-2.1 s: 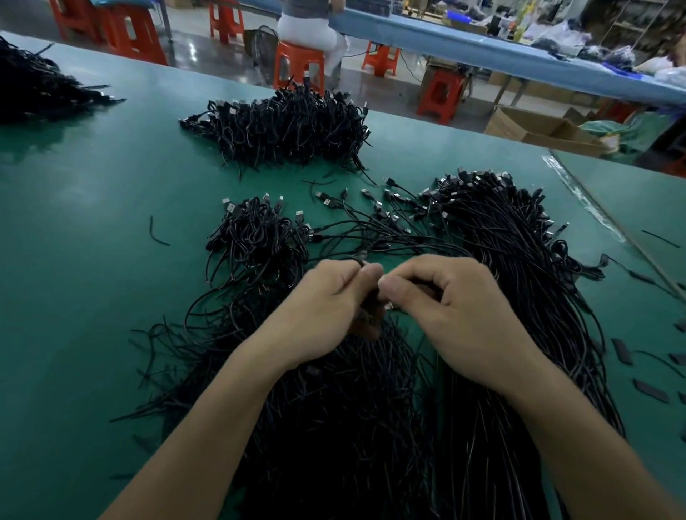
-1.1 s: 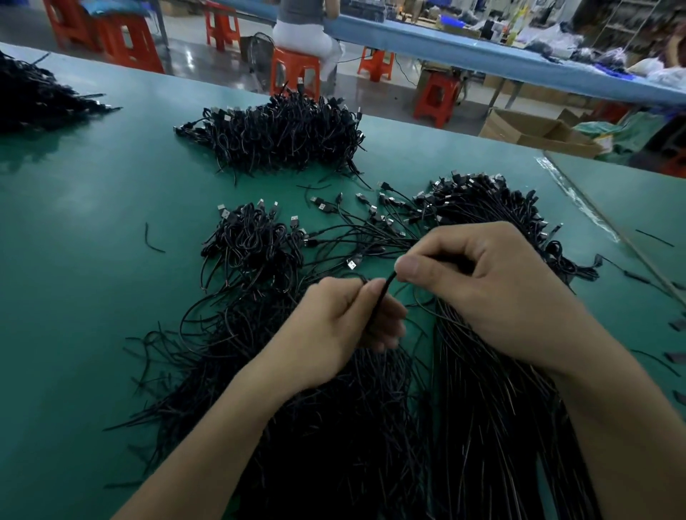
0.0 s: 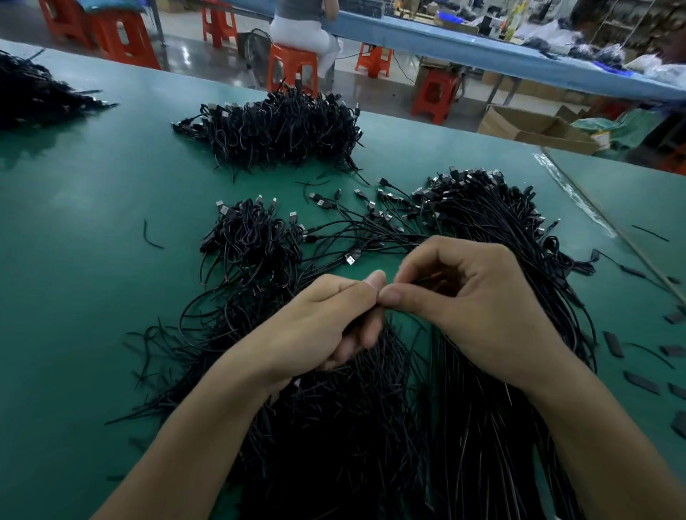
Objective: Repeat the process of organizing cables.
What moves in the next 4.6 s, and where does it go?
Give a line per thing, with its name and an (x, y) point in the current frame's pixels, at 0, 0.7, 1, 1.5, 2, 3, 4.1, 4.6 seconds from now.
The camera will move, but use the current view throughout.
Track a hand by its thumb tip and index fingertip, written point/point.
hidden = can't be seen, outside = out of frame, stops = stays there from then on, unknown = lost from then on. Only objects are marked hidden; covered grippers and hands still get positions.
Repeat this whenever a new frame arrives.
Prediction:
black USB cable: (359, 316) (354, 311) (350, 295) (322, 259) (326, 264) (330, 258) (341, 312) (345, 329)
black twist tie: hidden hidden hidden (372, 352) (393, 273) (344, 273) (348, 289) (344, 326)
left hand: (386, 267)/(370, 344) (358, 252)/(408, 293) (349, 244)/(358, 316) (321, 226)/(304, 285) (318, 226)/(319, 288) (310, 209)/(374, 240) (394, 318)/(367, 334) (376, 351)/(353, 353)
right hand: (379, 292)/(395, 290) (354, 268)/(368, 270) (355, 273)/(365, 267) (365, 346)/(381, 362) (393, 271)/(393, 269) (342, 278)/(339, 266) (354, 307)/(349, 306) (347, 326)/(344, 328)

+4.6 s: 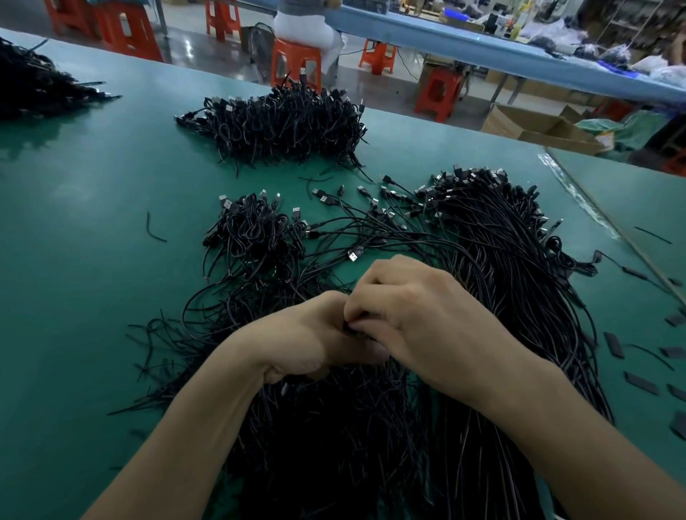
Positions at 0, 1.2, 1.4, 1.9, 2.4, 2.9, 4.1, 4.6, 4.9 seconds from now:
black USB cable: (349, 325) (374, 248) (364, 266) (388, 249) (360, 270) (367, 260) (295, 232) (253, 213) (251, 222)
black USB cable: hidden hidden hidden hidden hidden hidden hidden (419, 290) (369, 262)
black twist tie: (348, 322) (382, 259) (378, 269) (396, 262) (359, 284) (380, 266) hidden hidden hidden
left hand: (380, 347)/(357, 349) (383, 267)/(383, 248) (347, 251)/(374, 232) (401, 292)/(395, 284) (344, 221)/(402, 247) (397, 283)/(356, 267) (313, 214)/(292, 195) (308, 221)/(292, 225) (383, 266)/(394, 254)
right hand: (351, 322)/(348, 324) (384, 258)/(411, 265) (379, 270)/(407, 277) (395, 257)/(434, 266) (364, 291)/(401, 296) (386, 259)/(422, 273) (422, 313)/(421, 288) (420, 286)/(414, 296) (353, 240)/(349, 263)

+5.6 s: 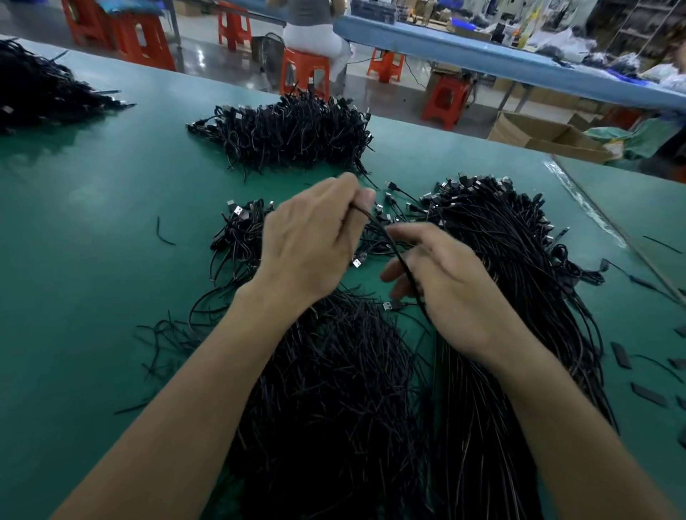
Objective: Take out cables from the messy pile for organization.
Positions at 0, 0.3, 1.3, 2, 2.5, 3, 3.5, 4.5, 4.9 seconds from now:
black USB cable: (392, 244) (378, 233) (349, 298) (349, 273) (377, 275) (336, 284) (361, 309) (356, 276) (335, 261)
left hand: (365, 185)/(347, 214) (387, 213)/(370, 225) (343, 206)/(391, 222) (364, 226)/(360, 287) (377, 249)/(393, 312) (328, 215)/(371, 214) (392, 264)/(375, 333) (356, 241)/(354, 307) (335, 226)/(304, 284)
right hand: (406, 246)/(380, 231) (390, 235)/(384, 256) (353, 292)/(351, 313) (384, 260)/(372, 282) (374, 267)/(383, 276) (355, 309)/(357, 338) (378, 296)/(393, 293) (370, 297)/(389, 281) (359, 353)/(380, 367)

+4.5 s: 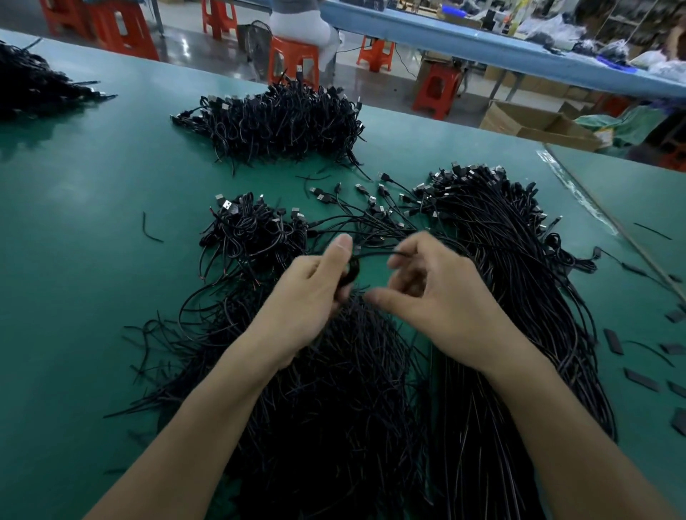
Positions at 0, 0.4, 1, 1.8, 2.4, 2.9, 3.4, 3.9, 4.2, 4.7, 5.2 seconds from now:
black USB cable: (350, 270) (328, 255) (331, 262) (337, 249) (343, 299) (354, 314) (344, 299) (370, 234) (366, 261) (386, 240) (360, 265)
black twist tie: hidden (363, 356) (392, 332) (348, 262) (338, 284) (351, 303) (364, 266) (368, 247) (369, 261) (390, 249) (373, 258)
left hand: (349, 233)/(348, 302) (327, 219)/(297, 280) (318, 211)/(329, 291) (315, 203)/(373, 240) (356, 246)/(344, 313) (389, 355)/(360, 337) (358, 280)/(369, 278) (357, 246)/(349, 219) (334, 230)/(376, 223) (383, 270)/(395, 259) (370, 223)/(386, 269)
right hand: (364, 291)/(384, 275) (355, 348)/(376, 362) (388, 328)/(401, 349) (358, 276)/(353, 267) (351, 287)/(348, 289) (350, 303)/(348, 295) (371, 261)/(373, 264) (368, 251)/(361, 255) (364, 264)/(359, 272) (398, 239)/(398, 236) (374, 266)/(374, 256)

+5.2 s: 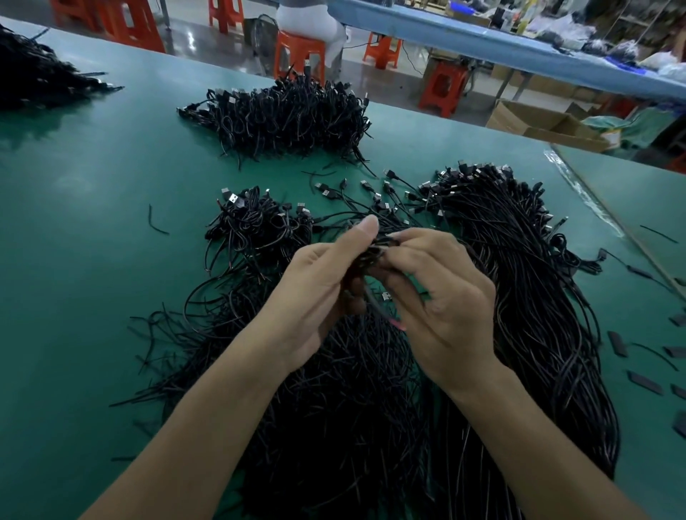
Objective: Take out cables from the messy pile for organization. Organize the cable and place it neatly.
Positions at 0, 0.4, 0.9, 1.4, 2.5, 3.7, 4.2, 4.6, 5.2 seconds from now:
black USB cable: (368, 261) (367, 251) (397, 281) (391, 253) (289, 220) hidden hidden hidden hidden
black USB cable: hidden hidden hidden hidden hidden (390, 208) (391, 249) (348, 279) (391, 287)
black twist tie: (381, 254) (384, 256) (408, 259) (399, 264) hidden hidden hidden hidden hidden
left hand: (379, 218)/(394, 265) (377, 255)/(399, 245) (380, 269)/(398, 249) (402, 272)/(376, 267) (295, 212)/(291, 202) (367, 222)/(343, 244) (387, 239)/(367, 320) (326, 199)/(372, 219) (395, 249)/(392, 321)
right hand: (381, 261)/(381, 251) (390, 257)/(383, 257) (407, 248)/(399, 261) (402, 251)/(398, 250) (442, 296)/(465, 261) (446, 195)/(433, 217) (424, 217)/(416, 233) (364, 287)/(356, 313) (391, 271)/(395, 293)

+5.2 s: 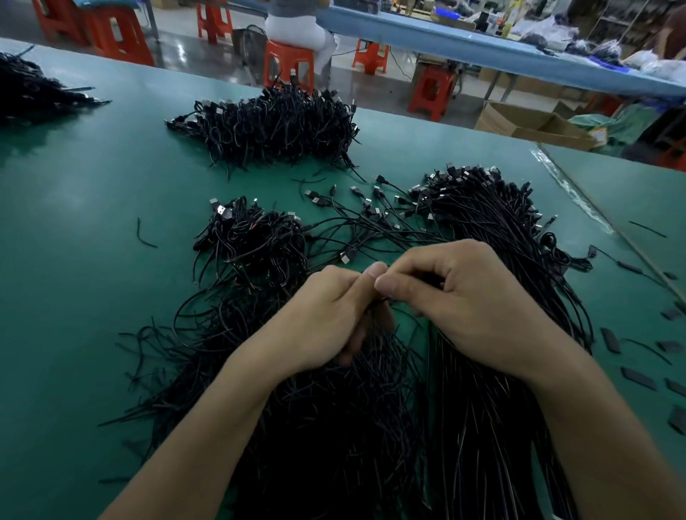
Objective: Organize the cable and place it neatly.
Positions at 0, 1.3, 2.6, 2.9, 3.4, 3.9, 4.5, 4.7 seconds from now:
black USB cable: (377, 295) (365, 286) (371, 310) (369, 301) (355, 280) (315, 252) (382, 288) (395, 296)
black twist tie: hidden hidden hidden hidden hidden (392, 363) (394, 237) (403, 229)
left hand: (381, 257)/(381, 329) (369, 250)/(380, 319) (381, 260)/(334, 323) (371, 248)/(357, 321) (351, 235)/(361, 302) (297, 213)/(309, 277) (391, 244)/(370, 320) (403, 256)/(394, 293)
right hand: (376, 279)/(381, 300) (369, 275)/(368, 296) (380, 297)/(391, 293) (374, 278)/(382, 279) (365, 290)/(378, 265) (384, 356)/(403, 371) (395, 220)/(390, 225) (408, 208)/(403, 209)

